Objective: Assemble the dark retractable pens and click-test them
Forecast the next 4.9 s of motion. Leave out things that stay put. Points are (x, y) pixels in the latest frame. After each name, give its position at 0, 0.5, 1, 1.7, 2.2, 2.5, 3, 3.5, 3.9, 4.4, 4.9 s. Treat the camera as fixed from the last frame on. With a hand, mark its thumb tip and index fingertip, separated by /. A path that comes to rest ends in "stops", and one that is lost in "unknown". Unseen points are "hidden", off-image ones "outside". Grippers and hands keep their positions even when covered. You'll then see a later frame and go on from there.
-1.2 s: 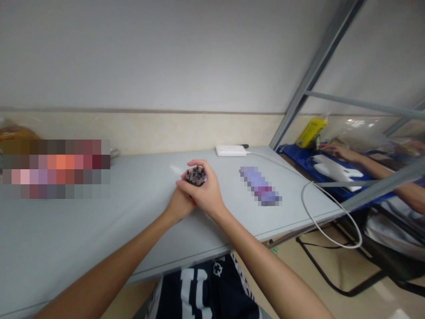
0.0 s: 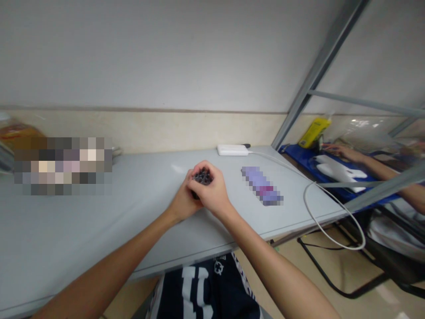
bundle of dark pens: (201, 182) (202, 184) (205, 182) (198, 179) (187, 171) (160, 179) (150, 183) (148, 183) (152, 182) (149, 180) (140, 185)
dark retractable pen: hidden hidden hidden hidden hidden hidden hidden (165, 193) (195, 182) (208, 169) (208, 175)
left hand: (211, 197)/(206, 173) (210, 204)/(213, 186) (213, 199)/(212, 191) (210, 195)/(209, 172) (190, 182)/(187, 172) (167, 184)/(155, 182) (164, 178)/(148, 176) (164, 182)/(161, 170) (152, 186)/(160, 168) (159, 183)/(159, 170) (159, 180)/(158, 166)
right hand: (192, 182)/(194, 176) (191, 181)/(195, 175) (200, 166)/(207, 160) (183, 183)/(190, 169) (180, 163)/(191, 157) (181, 183)/(186, 170) (179, 188)/(174, 172) (178, 190)/(175, 187) (211, 176)/(207, 176) (224, 166)/(224, 164) (224, 171)/(224, 167)

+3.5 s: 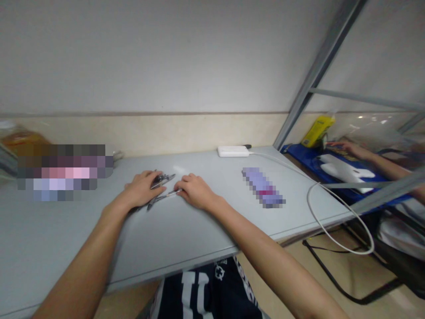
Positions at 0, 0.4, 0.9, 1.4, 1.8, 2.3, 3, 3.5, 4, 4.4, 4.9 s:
bundle of dark pens: (147, 187) (151, 185) (149, 184) (139, 189) (139, 193) stops
dark retractable pen: (164, 197) (195, 184) (207, 172) (207, 177) (207, 177) (206, 177) (202, 180) (205, 175) (203, 179) (204, 176) (203, 174)
left hand: (164, 185)/(160, 173) (152, 189)/(160, 171) (159, 187)/(159, 173) (158, 183)/(158, 169) (180, 180)/(177, 164) (206, 177)/(203, 177) (195, 177)/(196, 178) (205, 180)/(202, 176) (194, 179)/(197, 177) (193, 175)/(189, 176) (190, 171)/(185, 174)
right hand: (177, 193)/(175, 190) (211, 178)/(207, 179) (223, 168)/(224, 166) (223, 173)/(224, 170) (223, 172)/(224, 170) (220, 180)/(216, 173) (209, 183)/(215, 193) (213, 178)/(211, 181) (212, 180)/(210, 181) (218, 177)/(216, 172) (217, 177)/(216, 171)

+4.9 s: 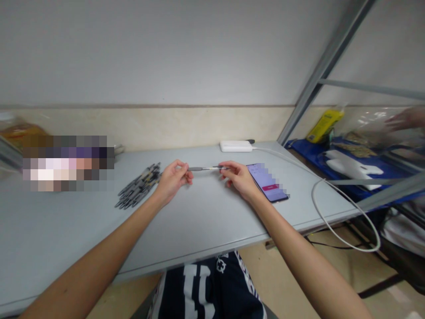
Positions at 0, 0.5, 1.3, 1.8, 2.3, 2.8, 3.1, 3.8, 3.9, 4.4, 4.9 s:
left hand: (191, 165)/(186, 169) (195, 169)/(191, 167) (192, 168)/(187, 170) (192, 166)/(185, 173) (183, 161)/(181, 175) (180, 159)/(176, 172) (181, 160)/(176, 172) (181, 160)/(177, 174) (181, 160)/(177, 174) (187, 164)/(184, 178) (189, 164)/(187, 177)
right hand: (219, 172)/(218, 165) (222, 171)/(221, 168) (220, 166)/(220, 176) (220, 168)/(220, 167) (225, 165)/(225, 164) (232, 162)/(231, 161) (231, 162)/(230, 162) (231, 162)/(230, 163) (231, 162)/(230, 162) (222, 169)/(220, 165) (220, 170)/(220, 169)

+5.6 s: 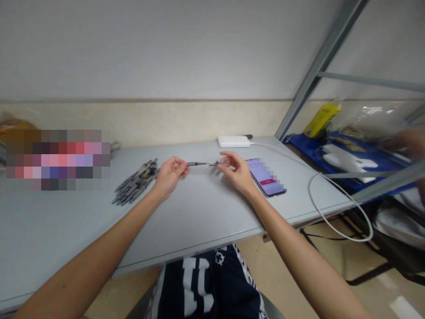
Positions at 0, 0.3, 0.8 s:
right hand: (218, 165)/(218, 157) (222, 158)/(223, 176) (219, 162)/(225, 180)

